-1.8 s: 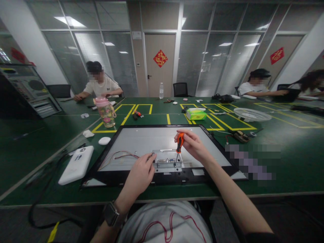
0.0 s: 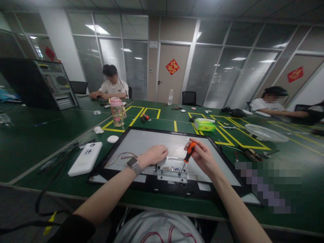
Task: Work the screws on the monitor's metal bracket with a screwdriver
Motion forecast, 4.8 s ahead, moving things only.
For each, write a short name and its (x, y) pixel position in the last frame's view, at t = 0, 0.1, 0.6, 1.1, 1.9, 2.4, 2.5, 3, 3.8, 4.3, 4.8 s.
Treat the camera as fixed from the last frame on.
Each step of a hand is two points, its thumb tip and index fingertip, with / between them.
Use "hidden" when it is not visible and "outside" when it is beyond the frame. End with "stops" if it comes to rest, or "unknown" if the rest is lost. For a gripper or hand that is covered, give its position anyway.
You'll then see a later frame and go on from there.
right hand: (195, 146)/(190, 141) (195, 144)/(189, 139) (195, 149)/(192, 144) (194, 144)/(186, 139) (193, 147)/(190, 143) (192, 146)/(188, 143) (193, 144)/(187, 141) (194, 147)/(190, 144) (194, 146)/(189, 142) (193, 151)/(191, 148) (186, 146)/(177, 144)

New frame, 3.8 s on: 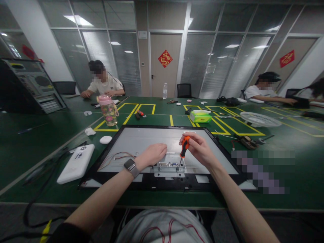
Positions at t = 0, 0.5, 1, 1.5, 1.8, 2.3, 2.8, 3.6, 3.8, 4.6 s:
right hand: (189, 140)/(183, 136) (187, 145)/(186, 142) (180, 141)/(171, 140) (186, 141)/(181, 138) (189, 136)/(181, 134) (188, 141)/(181, 136) (187, 138)/(181, 135) (184, 143)/(185, 139) (186, 138)/(181, 134) (185, 142)/(184, 141)

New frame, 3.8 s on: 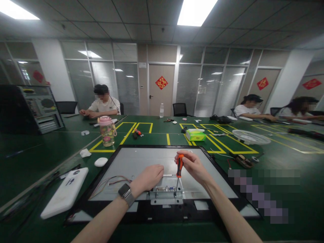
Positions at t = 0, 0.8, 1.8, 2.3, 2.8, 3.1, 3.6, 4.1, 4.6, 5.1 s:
right hand: (182, 158)/(177, 155) (181, 163)/(180, 162) (180, 159)/(177, 156) (181, 160)/(174, 158) (180, 158)/(173, 153) (180, 157)/(176, 156) (182, 156)/(176, 155) (183, 156)/(177, 158) (184, 155)/(180, 165) (184, 154)/(180, 164)

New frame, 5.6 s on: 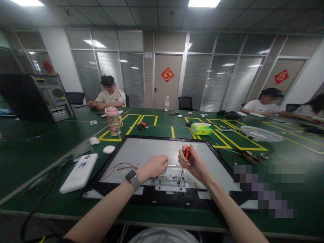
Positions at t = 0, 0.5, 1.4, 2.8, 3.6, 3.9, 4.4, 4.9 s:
right hand: (190, 145)/(183, 151) (189, 146)/(184, 148) (187, 149)/(182, 148) (187, 152)/(182, 150) (188, 155)/(186, 155) (187, 152)/(184, 152) (187, 150)/(180, 149) (184, 151)/(179, 147)

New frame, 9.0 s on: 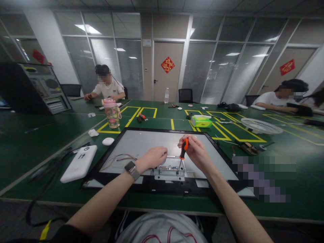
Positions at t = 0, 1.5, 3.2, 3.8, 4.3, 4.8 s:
orange and black screwdriver: (183, 153) (182, 154) (170, 156) (164, 156) (167, 154) (167, 154)
right hand: (189, 138)/(183, 140) (179, 146)/(179, 139) (175, 149)/(174, 141) (169, 146)/(160, 140) (171, 144)/(166, 139) (172, 143)/(167, 138)

